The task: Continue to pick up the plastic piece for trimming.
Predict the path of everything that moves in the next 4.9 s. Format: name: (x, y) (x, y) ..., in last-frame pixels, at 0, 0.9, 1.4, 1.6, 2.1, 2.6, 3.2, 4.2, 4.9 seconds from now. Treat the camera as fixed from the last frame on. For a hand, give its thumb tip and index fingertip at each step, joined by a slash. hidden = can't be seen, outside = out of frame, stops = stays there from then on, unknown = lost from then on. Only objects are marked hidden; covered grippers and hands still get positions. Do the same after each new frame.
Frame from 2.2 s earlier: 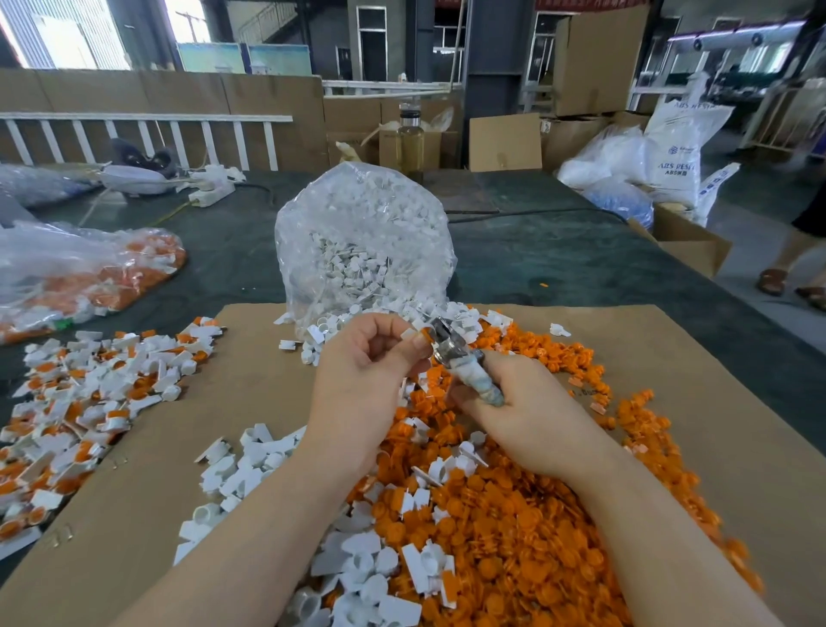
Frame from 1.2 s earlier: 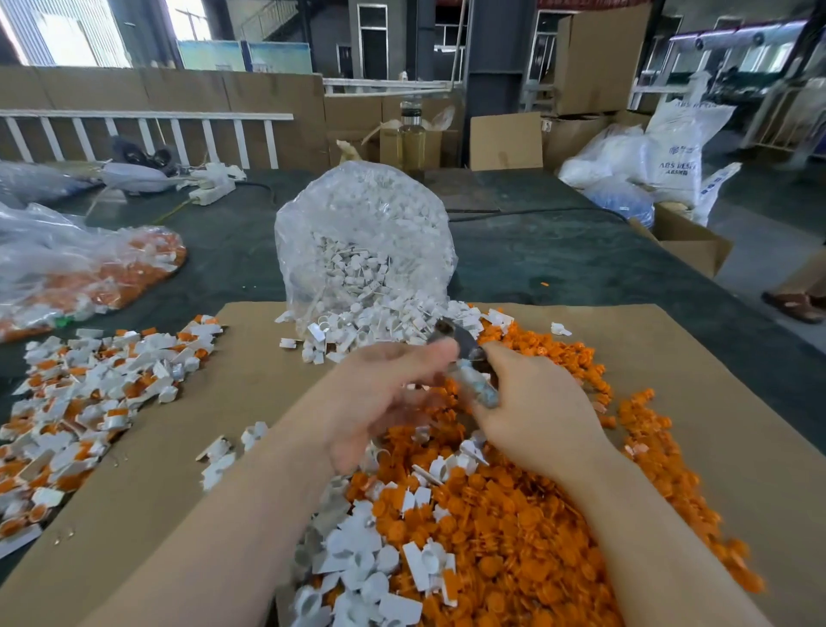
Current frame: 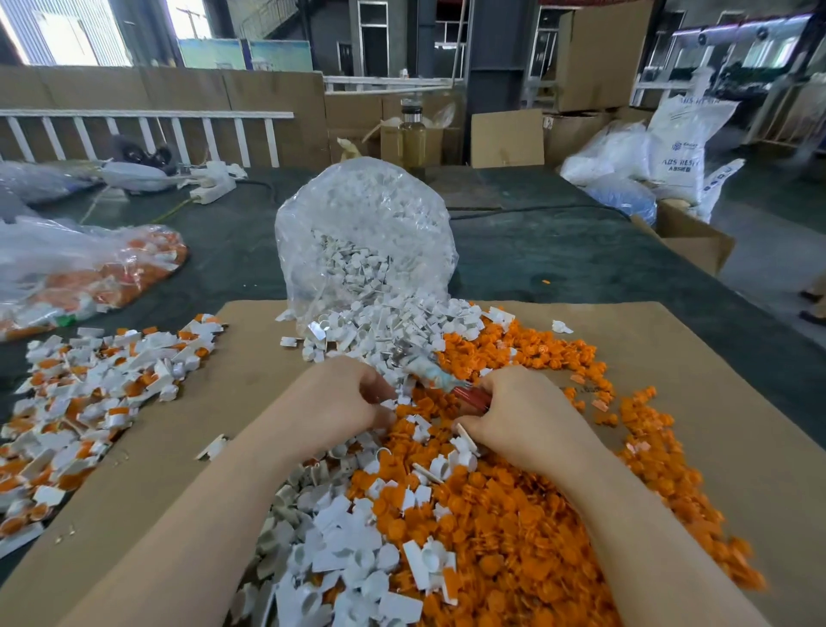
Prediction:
red-handled pliers wrapped in tape: (440, 379) (467, 312) (464, 299) (460, 299) (463, 298) (459, 305) (465, 349) (485, 319) (474, 351)
small white and orange plastic piece: (390, 403) (422, 361) (438, 346) (439, 343) (448, 342) (426, 338) (399, 315) (259, 326) hidden
left hand: (399, 413)/(397, 393) (424, 363)/(419, 361) (443, 359)/(436, 362) (443, 358)/(438, 359) (452, 348)/(447, 357) (429, 334)/(419, 343) (402, 317)/(397, 319) (264, 321)/(277, 319) (309, 321)/(313, 320)
right hand: (447, 416)/(475, 417) (463, 357)/(464, 355) (450, 344)/(466, 352) (448, 344)/(478, 363) (449, 343)/(481, 365) (451, 356)/(445, 354) (467, 417)/(456, 393) (494, 369)/(485, 377) (490, 374)/(490, 364)

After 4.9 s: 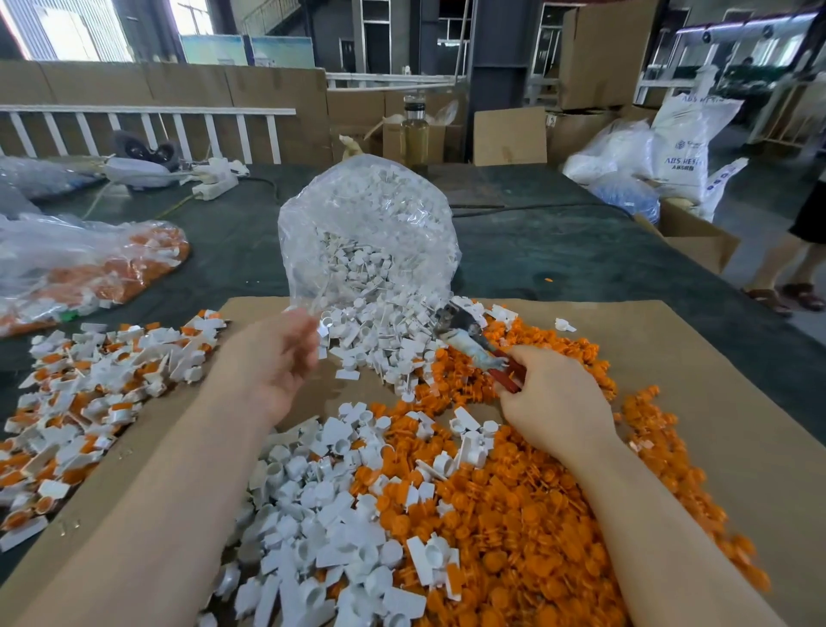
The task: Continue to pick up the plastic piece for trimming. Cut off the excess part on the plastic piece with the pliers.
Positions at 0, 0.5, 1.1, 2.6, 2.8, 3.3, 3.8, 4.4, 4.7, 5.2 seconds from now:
red-handled pliers wrapped in tape: (476, 349) (473, 353) (492, 302) (476, 293) (468, 298) (475, 335) (465, 350) (454, 354) (494, 333) (466, 346)
small white and orange plastic piece: hidden (395, 382) (431, 353) (454, 334) (443, 334) (415, 316) (407, 313) (389, 310) (228, 341) (221, 359)
left hand: (312, 319)/(315, 317) (401, 382)/(401, 360) (439, 353)/(425, 354) (455, 340)/(455, 342) (446, 331)/(439, 341) (415, 320)/(406, 320) (406, 316)/(402, 316) (389, 318)/(389, 318) (221, 338)/(236, 335) (261, 321)/(274, 317)
right hand: (492, 373)/(493, 363) (487, 381)/(492, 367) (472, 355)/(478, 347) (461, 336)/(462, 334) (458, 345)/(451, 346) (477, 404)/(470, 387) (467, 416)/(463, 406) (462, 405)/(460, 403) (494, 367)/(505, 383) (477, 377)/(477, 368)

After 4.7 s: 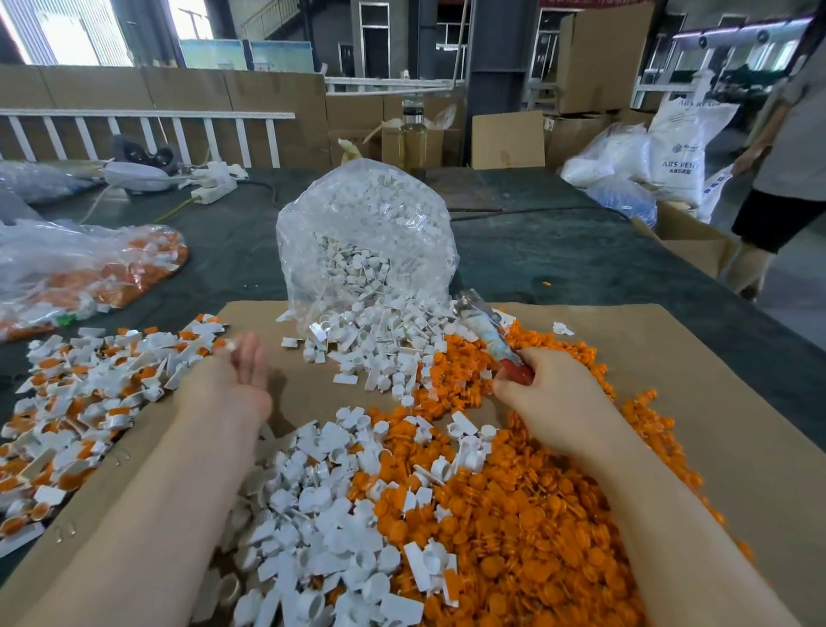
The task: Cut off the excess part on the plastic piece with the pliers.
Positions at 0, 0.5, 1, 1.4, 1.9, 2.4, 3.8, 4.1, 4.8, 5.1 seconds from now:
red-handled pliers wrapped in tape: (492, 336) (464, 350) (449, 374) (462, 353) (494, 308) (500, 298) (473, 301) (466, 305) (471, 356) (467, 358)
small white and orange plastic piece: (226, 345) (218, 364) (210, 383) stops
small white and orange plastic piece: hidden hidden (342, 371) (350, 373) (386, 338) (418, 346) (447, 340) (428, 340) (412, 324) (408, 324)
left hand: (218, 342)/(234, 339) (259, 325)/(271, 321) (344, 375)/(353, 348) (347, 373)/(344, 369) (397, 344)/(388, 330) (438, 356)/(427, 336) (453, 345)/(444, 348) (430, 336)/(426, 345) (413, 326)/(410, 326) (408, 327)/(408, 330)
right hand: (491, 370)/(503, 387) (475, 381)/(475, 371) (457, 397)/(468, 388) (470, 379)/(476, 378) (479, 349)/(484, 355) (471, 343)/(476, 341) (453, 340)/(459, 331) (448, 359)/(444, 345) (473, 424)/(460, 408) (481, 417)/(461, 413)

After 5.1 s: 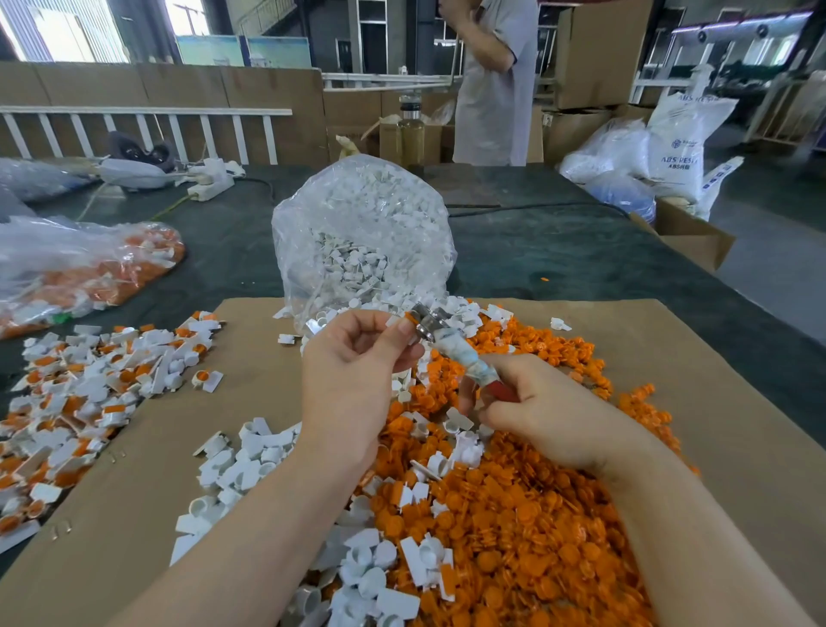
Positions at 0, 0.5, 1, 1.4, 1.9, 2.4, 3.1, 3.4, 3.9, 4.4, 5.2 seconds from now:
red-handled pliers wrapped in tape: (463, 353) (478, 338) (494, 349) (486, 374) (482, 351) (487, 309) (475, 306) (475, 306) (466, 312) (472, 337) (457, 358)
small white and orange plastic piece: (404, 319) (289, 320) (182, 332) hidden hidden hidden hidden hidden hidden hidden hidden
small white and orange plastic piece: hidden (348, 371) (348, 371) (350, 371) (351, 379) (398, 337) (440, 345) (452, 347) (439, 347) (409, 322) (402, 321)
left hand: (404, 322)/(404, 325) (296, 323)/(306, 321) (185, 357)/(194, 352) (351, 353)/(358, 345) (353, 377)/(348, 367) (428, 347)/(400, 333) (444, 346)/(438, 353) (451, 353)/(454, 355) (446, 351)/(442, 354) (413, 326)/(402, 323) (409, 329)/(400, 323)
right hand: (478, 412)/(457, 408) (475, 380)/(487, 388) (503, 380)/(513, 380) (490, 404)/(501, 390) (479, 380)/(491, 365) (470, 353)/(466, 344) (453, 350)/(463, 350) (458, 353)/(469, 364) (450, 362)/(455, 363) (464, 396)/(453, 376) (471, 403)/(455, 411)

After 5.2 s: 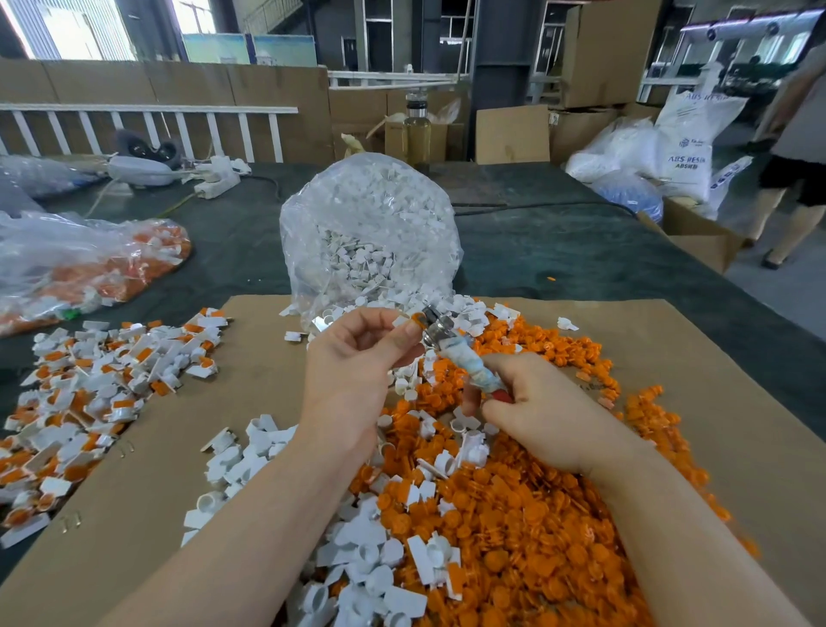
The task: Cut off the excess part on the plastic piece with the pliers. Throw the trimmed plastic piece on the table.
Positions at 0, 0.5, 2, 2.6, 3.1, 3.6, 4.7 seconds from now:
red-handled pliers wrapped in tape: (465, 357) (491, 337) (499, 367) (499, 373) (511, 308) (488, 307) (476, 313)
small white and orange plastic piece: (410, 319) (275, 322) hidden hidden hidden hidden hidden
small white and orange plastic piece: hidden hidden (383, 379) (390, 357) (424, 340) (446, 338) (437, 340)
left hand: (417, 327)/(409, 321) (282, 322)/(291, 323) (367, 361)/(385, 367) (392, 336)/(393, 349) (427, 339)/(419, 344) (444, 344)/(437, 342) (443, 331)/(434, 341)
right hand: (478, 402)/(463, 409) (487, 367)/(486, 347) (497, 392)/(508, 400) (500, 402)/(499, 396) (487, 339)/(484, 332) (461, 341)/(470, 335) (458, 349)/(454, 342)

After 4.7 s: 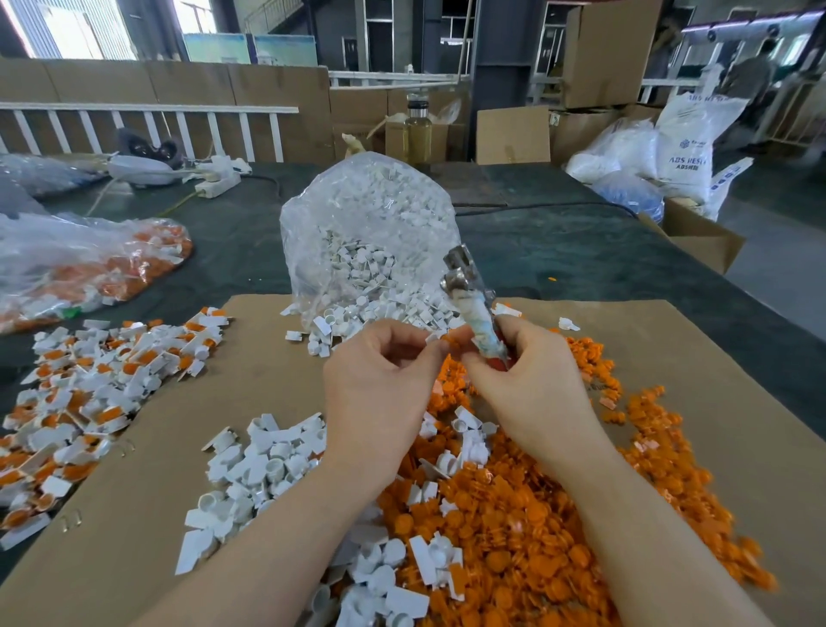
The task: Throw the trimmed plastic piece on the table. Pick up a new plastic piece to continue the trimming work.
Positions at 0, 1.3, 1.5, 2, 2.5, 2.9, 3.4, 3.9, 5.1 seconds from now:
red-handled pliers wrapped in tape: (478, 313) (472, 358) (476, 347) (526, 342) (480, 358) (472, 371) (486, 348) (502, 325) (486, 314)
small white and orange plastic piece: (439, 340) (419, 320) (395, 310) (191, 329) hidden hidden hidden hidden hidden
small white and orange plastic piece: hidden hidden hidden hidden hidden hidden (391, 385) (398, 346) (455, 333)
left hand: (444, 331)/(435, 341) (421, 322)/(419, 320) (395, 315)/(398, 317) (223, 379)/(201, 368) (351, 323)/(358, 315) (397, 376)/(398, 361) (397, 386)/(386, 379) (396, 351)/(402, 338) (455, 334)/(455, 336)
right hand: (459, 349)/(455, 343) (471, 394)/(457, 397) (464, 374)/(464, 379) (516, 361)/(535, 380) (490, 379)/(495, 376) (475, 390)/(482, 378) (481, 374)/(491, 365) (481, 350)/(487, 346) (463, 334)/(481, 345)

